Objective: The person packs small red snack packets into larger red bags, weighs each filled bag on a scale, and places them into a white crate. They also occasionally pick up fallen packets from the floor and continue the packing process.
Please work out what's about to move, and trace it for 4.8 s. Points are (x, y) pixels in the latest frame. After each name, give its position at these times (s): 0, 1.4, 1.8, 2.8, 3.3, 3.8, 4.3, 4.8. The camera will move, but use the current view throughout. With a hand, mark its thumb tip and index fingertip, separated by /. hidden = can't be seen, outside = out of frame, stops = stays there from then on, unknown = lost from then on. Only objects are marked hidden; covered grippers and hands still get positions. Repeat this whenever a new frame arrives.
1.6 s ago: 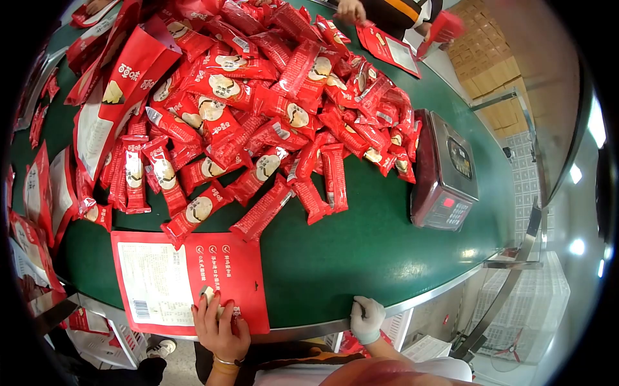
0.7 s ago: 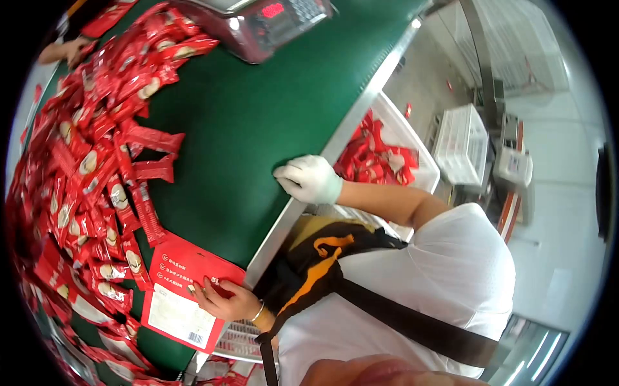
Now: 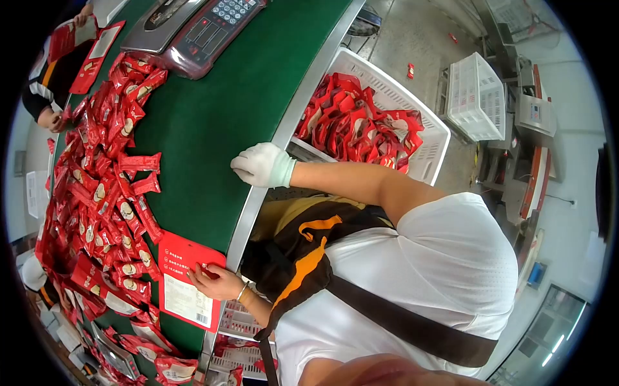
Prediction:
left hand: (205, 266)/(196, 263) (218, 264)/(193, 266) (212, 265)/(193, 268) (208, 270)/(194, 273) (208, 264)/(192, 267) (211, 258)/(193, 259) (209, 258)/(193, 258) (292, 247)/(281, 243)
right hand: (240, 169)/(242, 166) (238, 162)/(234, 161) (231, 179)/(230, 174) (228, 180)/(228, 176) (308, 235)/(296, 221) (396, 234)/(397, 232) (410, 236)/(403, 241) (438, 279)/(425, 287)

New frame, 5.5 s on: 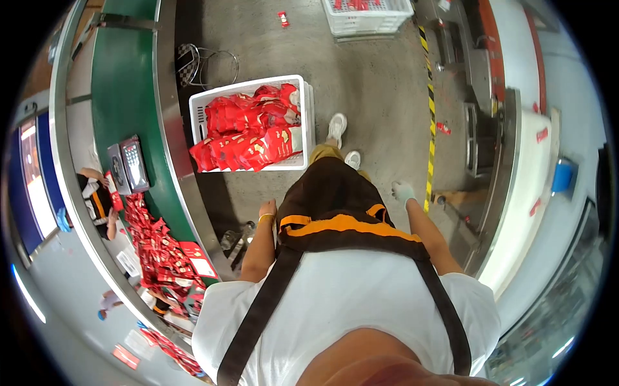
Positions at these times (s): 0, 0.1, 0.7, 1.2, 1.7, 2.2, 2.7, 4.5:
small red snack packet: (283, 19) (283, 19) (283, 19) (283, 19) (274, 9) outside outside hidden
left hand: (273, 196)/(273, 201) (278, 185)/(278, 191) (293, 73)/(286, 76) (331, 19)/(330, 21) (324, 17)/(323, 19) outside (192, 3)/(195, 4) unknown
right hand: (391, 180)/(390, 182) (389, 169)/(390, 172) (320, 29)/(323, 31) (279, 24)/(279, 20) (277, 17)/(274, 15) outside outside unknown

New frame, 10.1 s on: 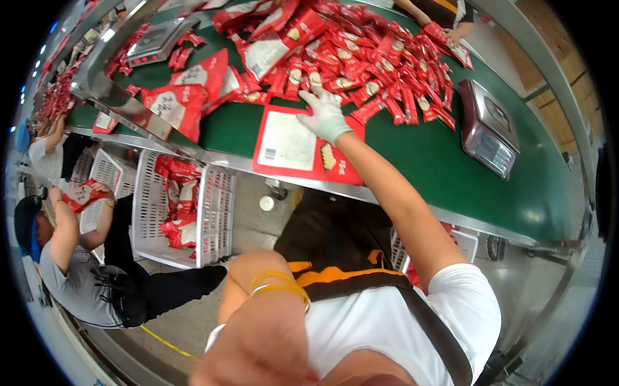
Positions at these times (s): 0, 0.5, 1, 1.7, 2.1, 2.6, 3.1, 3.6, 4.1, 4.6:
large red bag with white label: (308, 145) (308, 145) (311, 146) (297, 156) stops
heap of red snack packets: (372, 63) (372, 63) (382, 66) (381, 81) (382, 91) (389, 82) (363, 81) (366, 86) (388, 100) (399, 86)
left hand: outside (340, 159)/(338, 149) (323, 151)/(313, 131) (344, 43)/(327, 45) (371, 49)/(367, 48) (392, 36)/(370, 20) (296, 64)/(280, 65) (340, 32)/(342, 33) (388, 47)/(395, 40) (346, 181)/(361, 133)
right hand: (299, 115)/(302, 91) (307, 90)/(309, 74) (361, 108)/(362, 97) (448, 79)/(441, 87) (407, 53)/(395, 55) (410, 19)/(406, 23) (398, 20)/(395, 23) (376, 27)/(370, 36) (428, 36)/(425, 36) (388, 198)/(391, 166)

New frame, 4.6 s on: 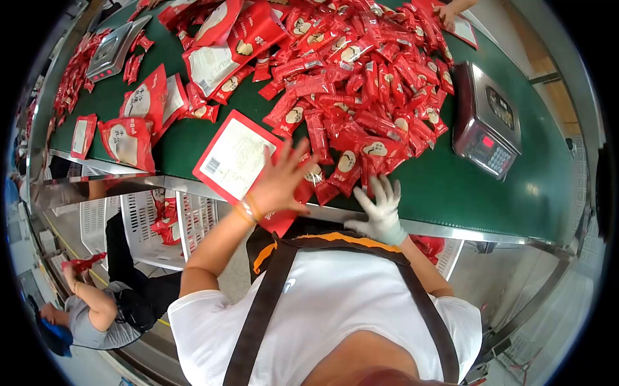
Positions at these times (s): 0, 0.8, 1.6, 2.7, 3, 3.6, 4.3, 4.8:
large red bag with white label: (253, 172) (253, 172) (272, 161) (266, 169) stops
heap of red snack packets: (363, 96) (364, 71) (369, 96) stops
handful of red snack packets: hidden hidden hidden (358, 165) (363, 172) (391, 165) (358, 168) (352, 184)
left hand: (303, 205)/(317, 152) (350, 145)/(352, 120) (305, 202)/(309, 185) (307, 203)/(294, 176) (305, 202)/(294, 177) (314, 205)/(321, 188) (321, 191)/(314, 179) (305, 177)/(299, 168)
right hand: (351, 220)/(354, 189) (396, 132)/(396, 116) (332, 144)/(339, 126) (358, 185)/(366, 144) (371, 189)/(362, 152) (393, 172)/(398, 153) (365, 184)/(368, 165) (359, 196)/(358, 167)

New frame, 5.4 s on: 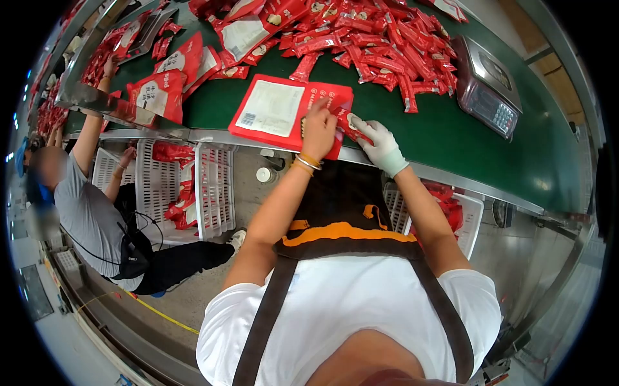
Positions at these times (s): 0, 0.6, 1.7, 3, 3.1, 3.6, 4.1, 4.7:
large red bag with white label: (292, 115) (323, 128) (320, 133) stops
small red snack packet: hidden hidden hidden hidden hidden (440, 69) (453, 96) (441, 105)
left hand: (333, 114)/(330, 120) (334, 95)/(334, 87) (326, 110)/(321, 90) (331, 109)/(324, 86) (334, 111)/(327, 86) (336, 116)/(331, 95) stops
right hand: (360, 136)/(353, 113) (333, 136)/(325, 123) (406, 96)/(418, 85) (356, 139)/(359, 137) (338, 139)/(340, 139) (427, 63)/(436, 51) (452, 104)/(459, 93) (442, 120)/(448, 98)

